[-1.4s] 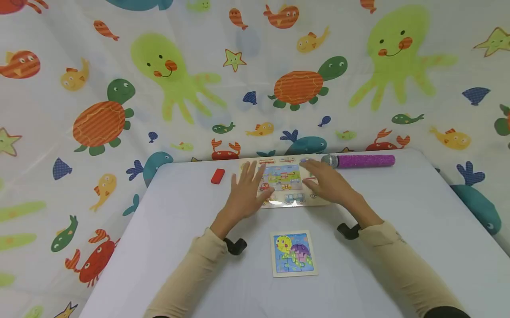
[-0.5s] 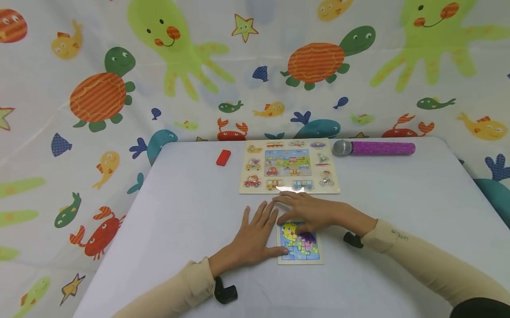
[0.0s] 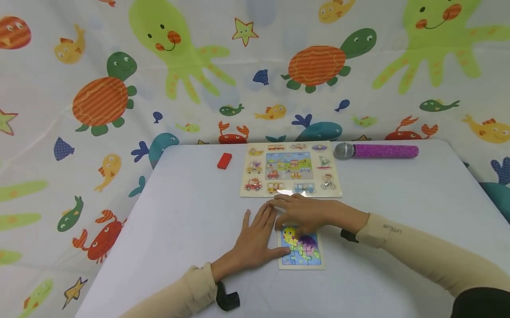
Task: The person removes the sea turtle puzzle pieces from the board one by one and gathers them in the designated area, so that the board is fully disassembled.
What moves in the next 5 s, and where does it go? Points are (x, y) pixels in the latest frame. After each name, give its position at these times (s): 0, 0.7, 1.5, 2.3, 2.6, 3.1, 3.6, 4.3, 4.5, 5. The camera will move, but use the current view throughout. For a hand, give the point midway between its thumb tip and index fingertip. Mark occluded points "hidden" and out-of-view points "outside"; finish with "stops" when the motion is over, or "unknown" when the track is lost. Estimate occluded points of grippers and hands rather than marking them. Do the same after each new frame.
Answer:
blue corner puzzle piece with yellow turtle head: (288, 234) (288, 234) (288, 234) (288, 232) (289, 232) (288, 231) (306, 210) (330, 209) stops
right hand: (281, 238) (282, 237) (281, 232) (277, 229) (279, 229) (277, 228) (301, 207) (324, 212) (322, 212) (310, 217)

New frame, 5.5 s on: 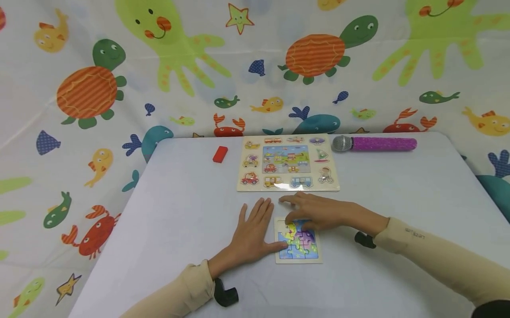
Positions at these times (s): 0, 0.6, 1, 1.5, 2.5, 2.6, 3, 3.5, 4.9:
blue edge puzzle piece with yellow turtle cheek: (295, 225) (295, 225) (295, 220) (342, 201) stops
right hand: (289, 230) (288, 228) (289, 219) (335, 196) (331, 203) (323, 205) (299, 228) (300, 228) (301, 221)

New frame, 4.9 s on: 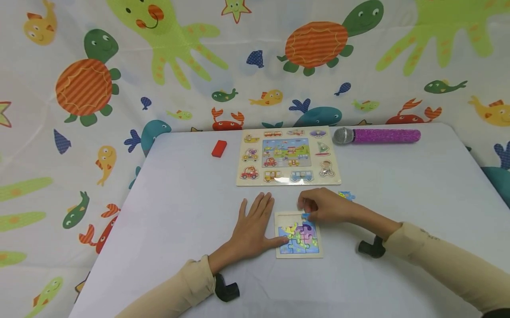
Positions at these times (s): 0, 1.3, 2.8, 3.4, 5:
blue corner puzzle piece with purple tab: (307, 219) (307, 218) (305, 218) (310, 212) (356, 194)
right hand: (301, 217) (304, 216) (299, 220) (308, 208) (334, 202)

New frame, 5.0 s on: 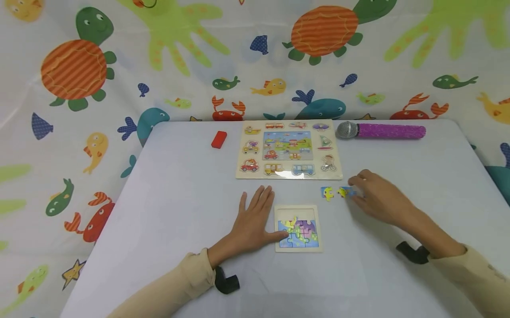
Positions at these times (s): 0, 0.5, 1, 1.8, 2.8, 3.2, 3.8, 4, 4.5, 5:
blue edge puzzle piece with yellow turtle flipper: (286, 226) (286, 226) (286, 225) (293, 210) (330, 212) stops
right hand: (337, 198) (282, 232) (283, 230) (296, 209) (327, 216) (320, 214) (293, 227) stops

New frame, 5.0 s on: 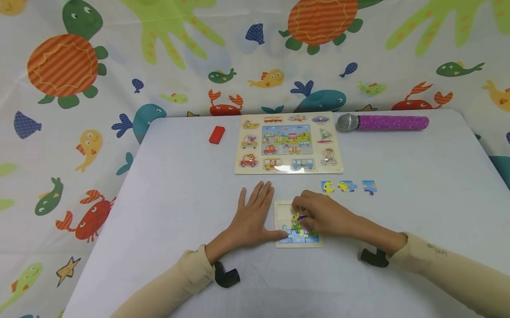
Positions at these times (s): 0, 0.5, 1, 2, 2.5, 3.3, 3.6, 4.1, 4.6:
yellow, green and purple puzzle piece: (299, 220) (335, 192) (350, 208) stops
right hand: (293, 221) (331, 198) (344, 201) (305, 226) (307, 225) (308, 221) stops

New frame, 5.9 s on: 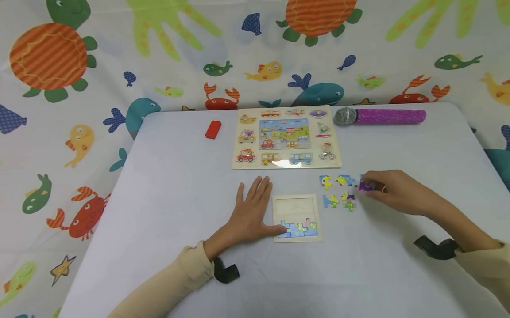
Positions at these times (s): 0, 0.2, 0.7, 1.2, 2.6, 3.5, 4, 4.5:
purple turtle shell puzzle piece: (366, 185) (372, 200) (371, 200) hidden (371, 201) stops
plain blue corner puzzle piece: (285, 231) (285, 231) (285, 231) (285, 231) (284, 230) (295, 212) (333, 225) (333, 224)
right hand: (357, 193) (367, 202) (367, 205) (339, 208) (281, 231) (297, 209) (329, 219) (331, 228)

